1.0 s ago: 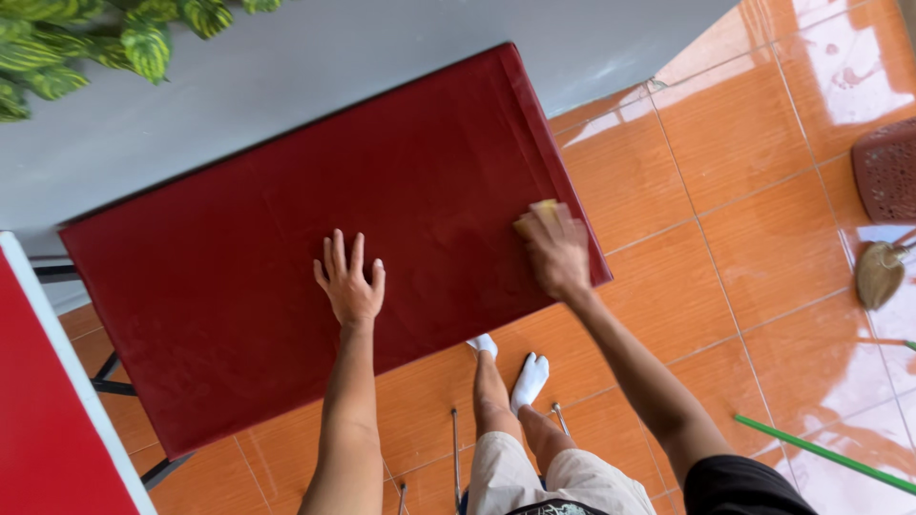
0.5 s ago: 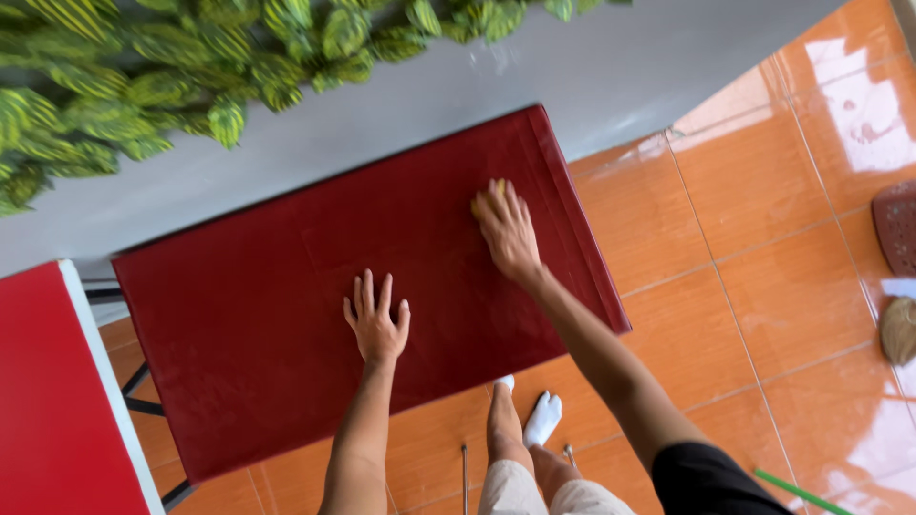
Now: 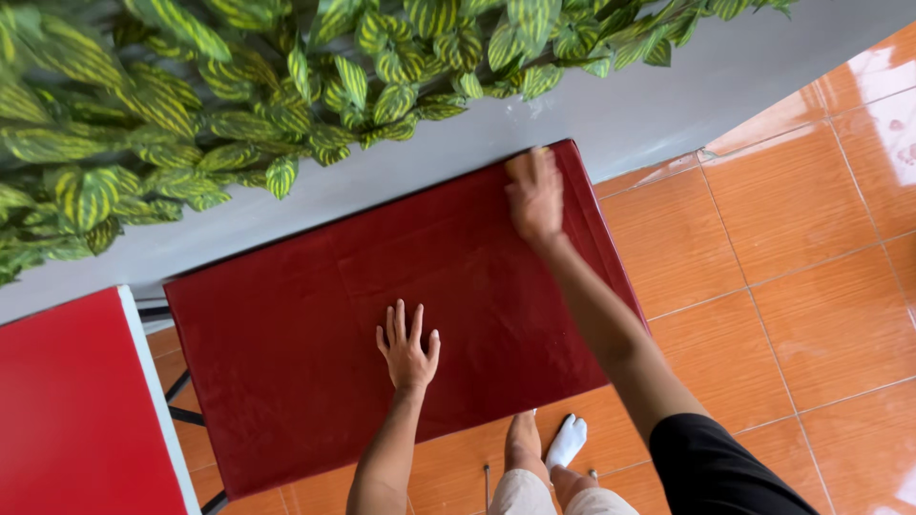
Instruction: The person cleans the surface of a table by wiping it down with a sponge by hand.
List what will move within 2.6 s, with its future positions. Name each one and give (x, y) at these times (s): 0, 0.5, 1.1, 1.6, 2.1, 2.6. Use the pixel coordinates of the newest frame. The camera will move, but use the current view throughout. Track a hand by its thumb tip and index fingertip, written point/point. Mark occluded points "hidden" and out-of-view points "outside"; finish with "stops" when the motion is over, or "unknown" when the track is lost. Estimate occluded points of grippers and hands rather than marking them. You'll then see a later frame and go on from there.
yellow sponge: (524, 167) (559, 196) (631, 305) (610, 370) (538, 464) outside
left hand: (434, 331)/(419, 306) (432, 326)/(418, 302) (441, 344)/(422, 325) (539, 386)/(522, 370) (557, 486)/(524, 473) outside
right hand: (511, 186)/(518, 156) (562, 211)/(553, 192) (630, 318)/(633, 291) (622, 382)/(608, 364) (548, 438)/(534, 435) outside

